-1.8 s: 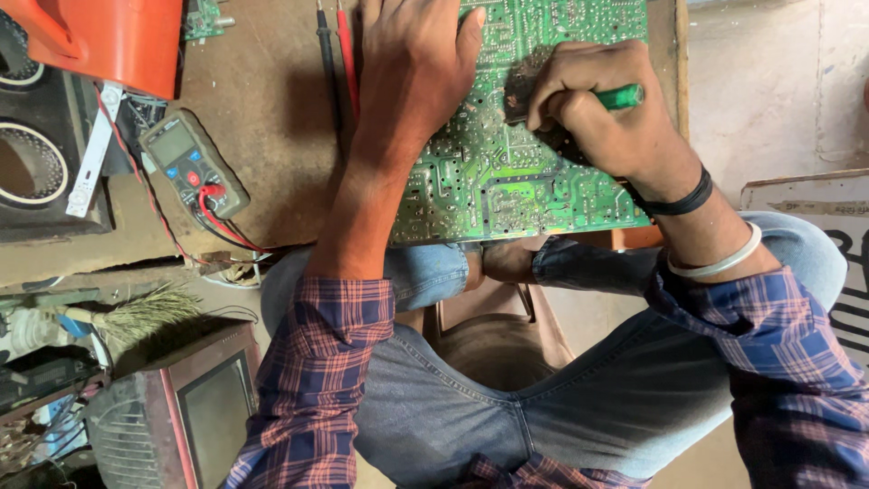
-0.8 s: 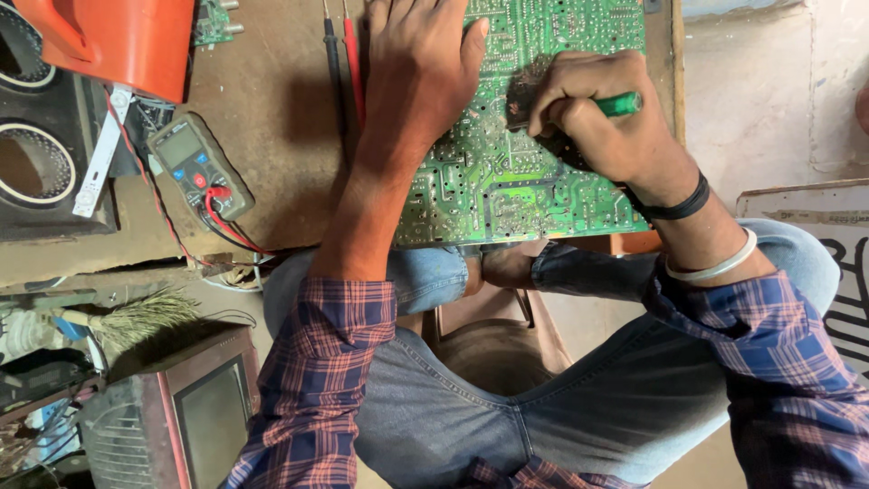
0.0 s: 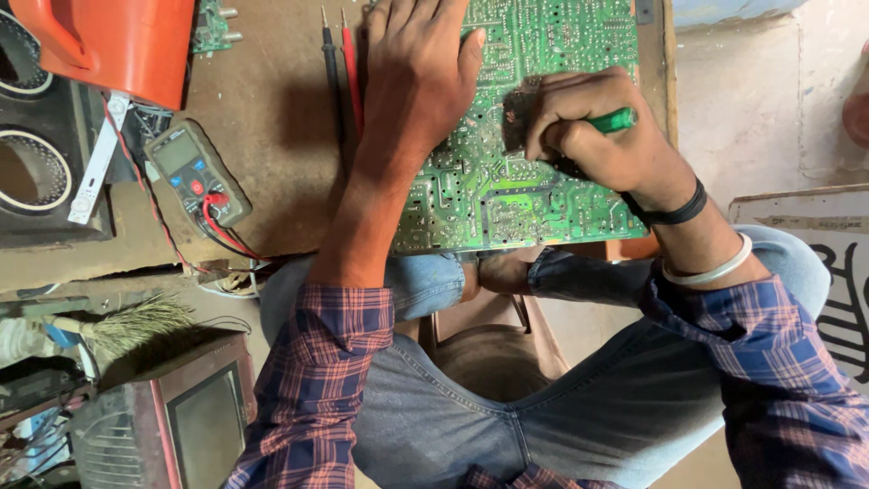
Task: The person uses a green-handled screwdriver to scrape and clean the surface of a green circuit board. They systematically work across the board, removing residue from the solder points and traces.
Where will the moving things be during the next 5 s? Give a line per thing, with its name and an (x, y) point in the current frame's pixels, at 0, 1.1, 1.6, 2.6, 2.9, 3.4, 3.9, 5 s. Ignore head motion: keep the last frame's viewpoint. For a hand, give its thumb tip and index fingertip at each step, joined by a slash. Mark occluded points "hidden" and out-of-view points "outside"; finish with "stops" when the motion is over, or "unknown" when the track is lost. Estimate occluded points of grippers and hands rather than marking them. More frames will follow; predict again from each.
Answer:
green-handled screwdriver: (597, 124) (575, 126) (573, 123) (615, 114) (599, 111) (591, 119) (590, 115) (595, 99)
left hand: (480, 33)/outside (460, 46)/(447, 4) (463, 37)/outside (488, 39)/outside (478, 26)/outside (472, 30)/outside (472, 29)/outside (472, 29)/outside
right hand: (559, 137)/(538, 151) (537, 137)/(519, 135) (537, 135)/(523, 135) (567, 123)/(560, 113) (558, 122)/(531, 133) (553, 129)/(534, 145) (557, 125)/(536, 139) (574, 117)/(543, 127)

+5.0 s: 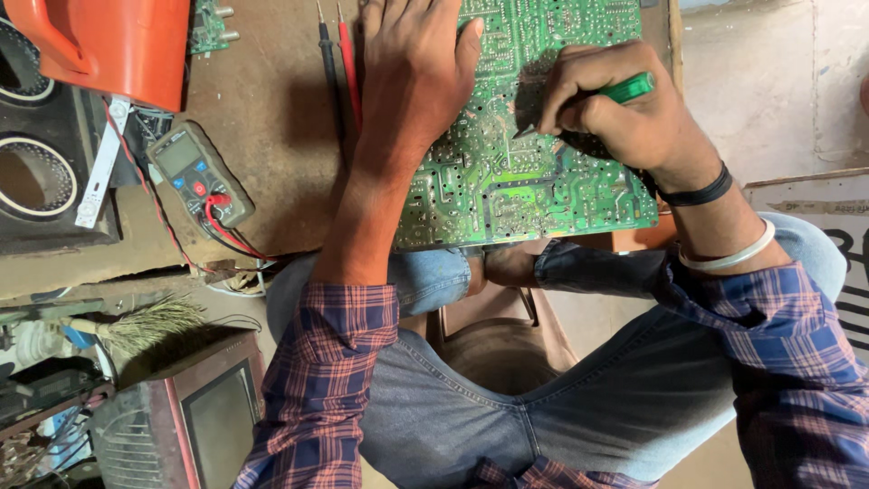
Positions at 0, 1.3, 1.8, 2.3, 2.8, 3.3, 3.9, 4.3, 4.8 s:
green-handled screwdriver: (608, 94) (612, 98) (628, 85) (618, 90) (623, 87) (616, 90) (616, 94) (624, 89) (623, 92)
right hand: (586, 114)/(554, 125) (582, 111)/(562, 125) (592, 98)/(569, 114) (589, 102)/(570, 121) (590, 104)/(560, 117) (582, 107)/(556, 120) (580, 108)/(560, 119) (584, 106)/(563, 124) (591, 113)/(566, 128)

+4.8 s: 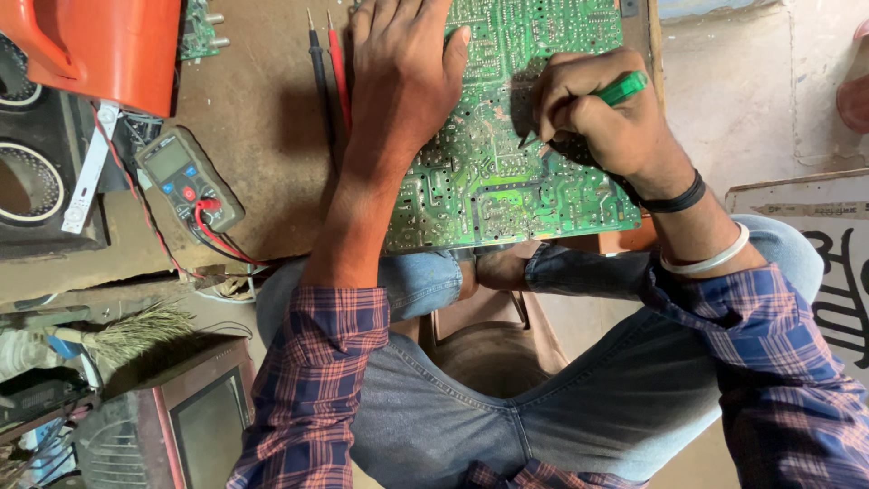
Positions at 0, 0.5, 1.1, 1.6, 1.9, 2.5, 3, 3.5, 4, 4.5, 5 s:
green-handled screwdriver: (606, 95) (601, 99) (603, 99) (607, 102) (599, 109) (604, 111) (598, 108) (595, 108) (594, 108) (594, 103) (557, 101)
right hand: (575, 115)/(552, 130) (569, 117)/(554, 136) (576, 115)/(550, 129) (567, 121)/(551, 137) (560, 132)/(555, 145) (564, 131)/(563, 149) (558, 129)/(549, 147) (562, 129)/(544, 145) (561, 128)/(550, 146) (557, 111)/(535, 126) (522, 103)/(513, 96)

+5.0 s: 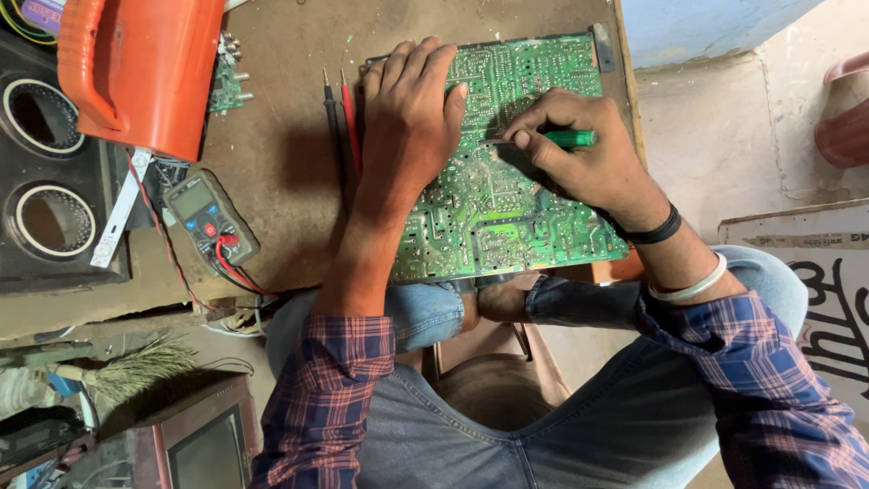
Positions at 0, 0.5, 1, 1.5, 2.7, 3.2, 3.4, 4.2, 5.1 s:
green-handled screwdriver: (551, 139) (538, 141) (538, 151) (537, 154) (561, 106) (565, 109) (570, 108) (573, 105) (586, 94)
right hand: (520, 140)/(512, 134) (507, 154)/(500, 133) (512, 164)/(496, 154) (509, 166)/(496, 155) (534, 108)/(534, 98) (528, 107)/(526, 118) (533, 104)/(531, 124) (538, 100)/(540, 121) (549, 90)/(545, 95)

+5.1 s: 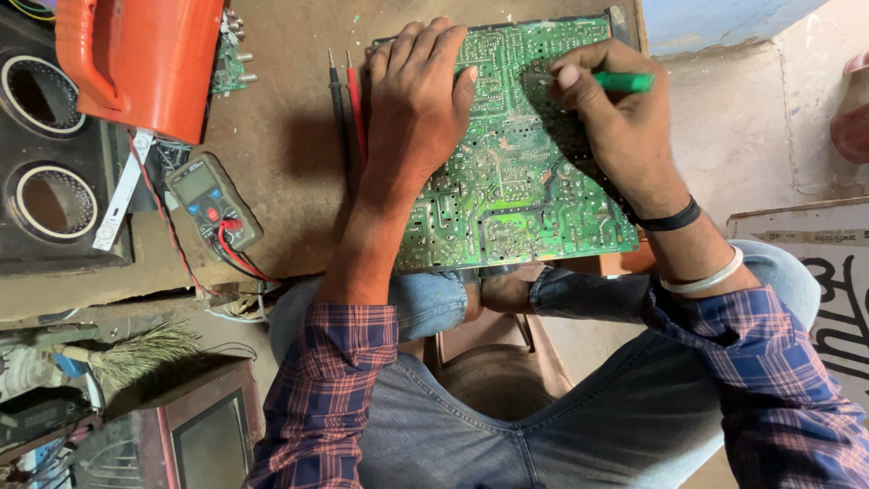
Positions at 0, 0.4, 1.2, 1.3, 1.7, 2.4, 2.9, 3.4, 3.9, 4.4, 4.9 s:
green-handled screwdriver: (602, 82) (587, 138) (571, 146) (574, 147) (572, 144) (579, 146) stops
right hand: (562, 76)/(558, 82) (557, 148)/(536, 154) (551, 158)/(529, 154) (552, 161)/(529, 158) (555, 154)/(532, 154) (557, 154)/(535, 159) (542, 154)/(531, 158) (547, 156)/(534, 158) stops

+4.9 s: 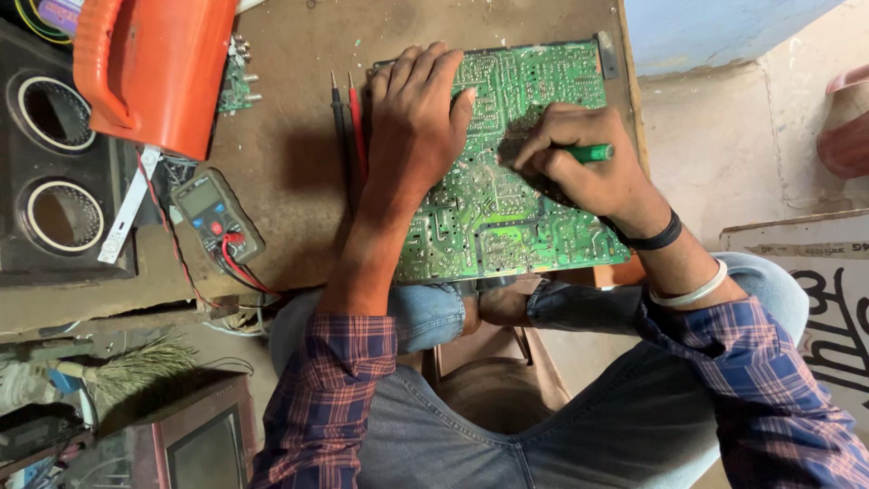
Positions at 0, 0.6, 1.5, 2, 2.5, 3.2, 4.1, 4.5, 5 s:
green-handled screwdriver: (576, 155) (576, 155) (559, 160) (558, 155) (558, 157) (560, 151) stops

